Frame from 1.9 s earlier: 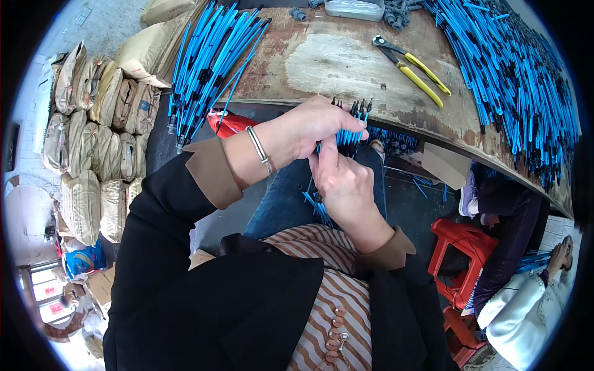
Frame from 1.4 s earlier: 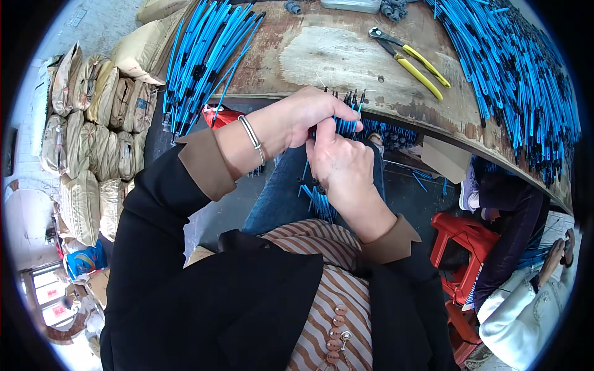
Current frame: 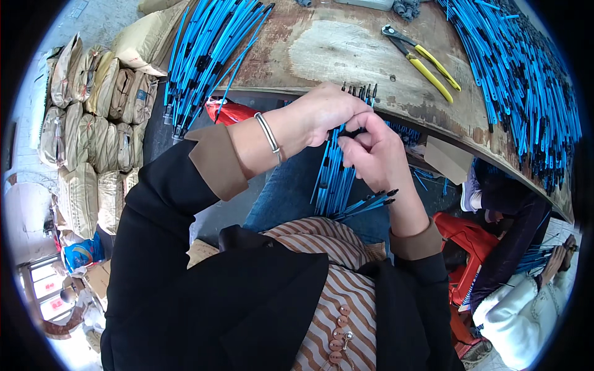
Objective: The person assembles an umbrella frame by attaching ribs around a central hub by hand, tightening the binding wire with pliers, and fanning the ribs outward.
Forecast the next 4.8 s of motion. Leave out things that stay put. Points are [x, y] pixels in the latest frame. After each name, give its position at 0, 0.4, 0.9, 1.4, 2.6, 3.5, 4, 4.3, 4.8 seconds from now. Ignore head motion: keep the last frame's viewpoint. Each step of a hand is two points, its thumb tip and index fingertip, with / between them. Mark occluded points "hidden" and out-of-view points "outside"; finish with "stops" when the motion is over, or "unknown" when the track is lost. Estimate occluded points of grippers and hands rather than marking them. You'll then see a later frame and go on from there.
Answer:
bundle of blue umbrella ribs: [336, 167] [346, 148] [330, 172] [336, 125] [335, 171] [343, 178] [351, 179] [332, 181] [330, 158]
thin binding wire: hidden hidden hidden hidden [350, 110] hidden hidden hidden [339, 125]
left hand: [367, 111]/[364, 115] [368, 111]/[366, 113] [365, 109]/[364, 116] [354, 109]/[355, 110] [365, 129]/[369, 122] [339, 164]/[323, 125] [345, 209]/[353, 187] [344, 256]/[367, 249] [343, 224]/[365, 212]
right hand: [344, 143]/[345, 134] [331, 178]/[304, 169] [334, 141]/[329, 131] [321, 139]/[327, 132] [354, 147]/[361, 138] [340, 140]/[344, 134] [339, 143]/[343, 135] [326, 147]/[327, 137] [316, 159]/[315, 147]

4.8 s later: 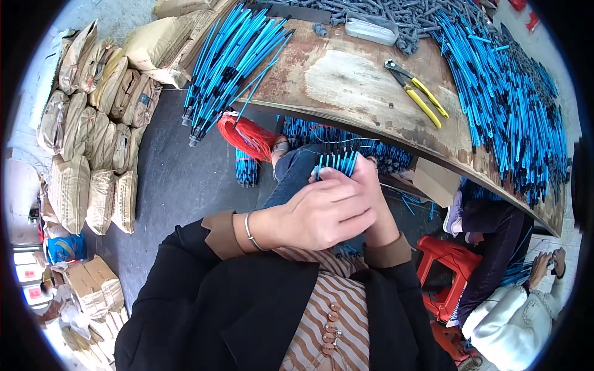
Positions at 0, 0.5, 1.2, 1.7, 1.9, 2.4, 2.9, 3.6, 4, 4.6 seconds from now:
bundle of blue umbrella ribs: [336, 169] [337, 189] [331, 190] [337, 185] [331, 192] [333, 191] [335, 182] [343, 181] [332, 185] [332, 183]
grey plastic hub: [319, 30] [319, 30] [319, 30] [319, 30] [319, 30] [319, 30] [319, 30] [344, 47] [314, 120] [314, 127]
thin binding wire: [345, 142] [353, 137] [327, 149] [350, 135] [351, 132] [353, 136] [340, 138] [347, 137] stops
left hand: [347, 224]/[367, 212] [329, 144]/[323, 138] [358, 132]/[355, 141] [324, 151]/[335, 135] [339, 156]/[346, 137] [343, 147]/[351, 139] [323, 116]/[328, 92] [341, 54]/[345, 44] [305, 108]/[315, 100] [302, 116]/[318, 103]

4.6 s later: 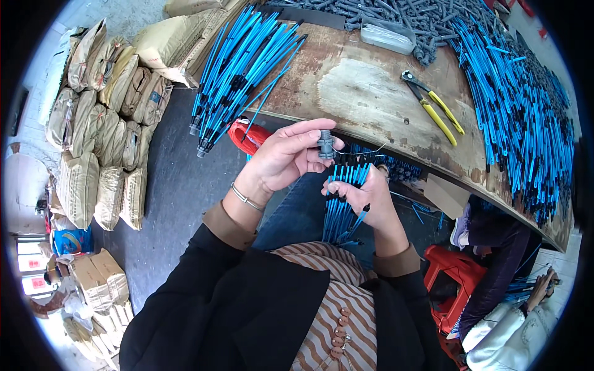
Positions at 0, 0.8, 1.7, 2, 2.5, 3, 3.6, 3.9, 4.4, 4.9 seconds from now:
grey plastic hub: [326, 145] [324, 142] [333, 145] [333, 149] [334, 150] [334, 150] [329, 151] [336, 152] [336, 156] [339, 150]
left hand: [314, 133]/[330, 118] [312, 141]/[325, 120] [330, 169]/[334, 132] [326, 172]/[334, 134] [324, 170]/[336, 135] [330, 172]/[336, 138] [332, 173]/[328, 137] [337, 173]/[334, 136] [337, 178]/[336, 143] [331, 174]/[335, 136]
right hand: [332, 183]/[334, 172] [334, 179]/[338, 167] [331, 184]/[341, 162] [330, 187]/[348, 158] [331, 188]/[352, 156] [332, 186]/[352, 160] [329, 189]/[349, 163] [332, 187]/[350, 163] [333, 190]/[349, 166] [336, 184]/[355, 164]

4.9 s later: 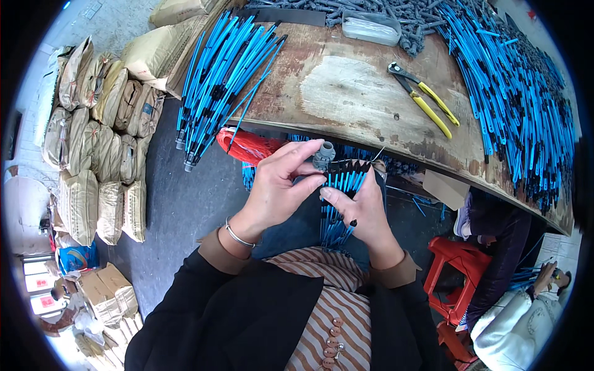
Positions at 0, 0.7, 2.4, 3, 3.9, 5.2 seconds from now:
bundle of blue umbrella ribs: [338, 204] [337, 204] [330, 205] [328, 208] [328, 206] [323, 203]
grey plastic hub: [324, 155] [322, 155] [317, 164] [314, 165] [318, 159] [312, 160]
thin binding wire: [355, 160] [352, 161] [347, 163] [343, 160] [344, 159] [330, 155]
left hand: [319, 179]/[320, 140] [318, 178]/[321, 140] [319, 186]/[317, 151] [316, 187]/[314, 151] [316, 181]/[319, 143] [309, 183]/[310, 146]
right hand: [324, 189]/[344, 166] [320, 194]/[348, 164] [320, 195]/[338, 166] [319, 192]/[334, 166] [320, 188]/[342, 164] [320, 181]/[334, 158]

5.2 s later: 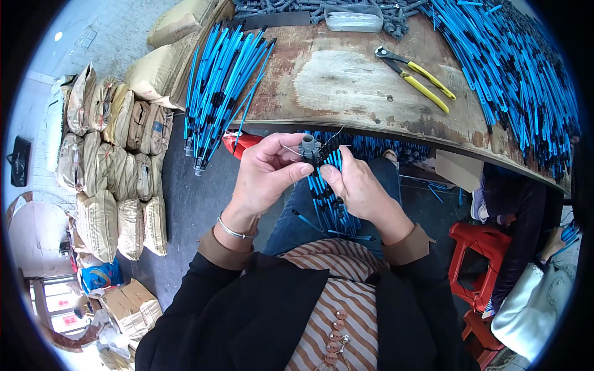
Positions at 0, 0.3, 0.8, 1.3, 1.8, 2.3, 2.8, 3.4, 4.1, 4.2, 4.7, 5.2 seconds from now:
bundle of blue umbrella ribs: [327, 190] [323, 193] [323, 196] [318, 196] [323, 191] [338, 192] [343, 186] [331, 191] [325, 190] [324, 189] [320, 198] [315, 200]
grey plastic hub: [309, 147] [303, 147] [305, 150] [300, 153] [307, 151] [330, 144] [341, 133] [322, 137] [311, 140] [309, 138] [302, 152] [296, 144]
thin binding wire: [327, 142] [323, 141] [323, 144] [322, 144] [326, 140] [354, 142] [362, 136] [346, 137] [332, 133] [330, 129] [328, 147] [318, 135]
left hand: [309, 170]/[306, 135] [301, 167]/[297, 133] [302, 167]/[300, 137] [296, 166]/[298, 137] [304, 170]/[305, 142] [325, 166]/[331, 136] [328, 157]/[318, 107] [328, 156]/[319, 121] [315, 161]/[313, 129] [315, 158]/[310, 129] [313, 168]/[308, 133] [309, 167]/[298, 125]
right hand: [320, 168]/[334, 146] [315, 169]/[331, 146] [316, 170]/[328, 153] [309, 173]/[324, 153] [311, 177]/[320, 160] [333, 171]/[322, 164] [340, 160]/[340, 150] [322, 165]/[331, 150] [322, 167]/[332, 153] [321, 164]/[332, 154] [320, 175]/[330, 169] [306, 170]/[320, 167]

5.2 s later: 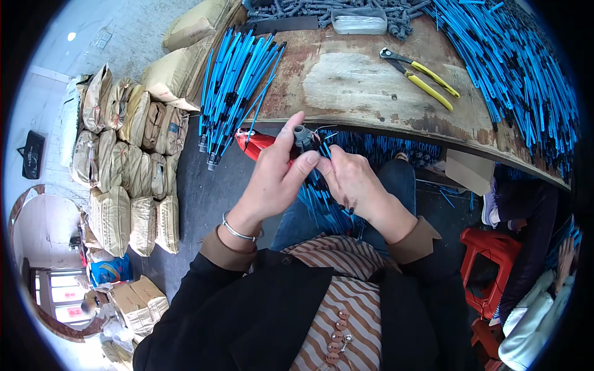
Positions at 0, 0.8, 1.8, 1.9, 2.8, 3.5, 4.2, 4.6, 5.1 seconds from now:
bundle of blue umbrella ribs: [321, 193] [320, 198] [320, 207] [316, 206] [305, 197] [314, 205] [321, 207] [324, 204] [333, 205]
grey plastic hub: [303, 138] [296, 159] [301, 167] [296, 171] [281, 160] [283, 179] [292, 182] [301, 171] [321, 171]
thin binding wire: [325, 131] [317, 151] [321, 172] [315, 174] hidden [308, 182] [319, 184] [327, 173] [336, 169]
left hand: [316, 160]/[306, 121] [314, 180]/[312, 136] [327, 186]/[328, 137] [321, 191]/[323, 143] [311, 162]/[313, 130] [312, 189]/[309, 136] [317, 189]/[301, 177] [326, 172]/[311, 166] [342, 180]/[329, 164]
right hand: [314, 164]/[327, 162] [323, 178]/[328, 168] [325, 188]/[330, 176] [325, 189]/[327, 179] [311, 186]/[308, 173] [317, 188]/[316, 176] [322, 193]/[321, 182] [336, 184]/[334, 173] [350, 172]/[343, 163]

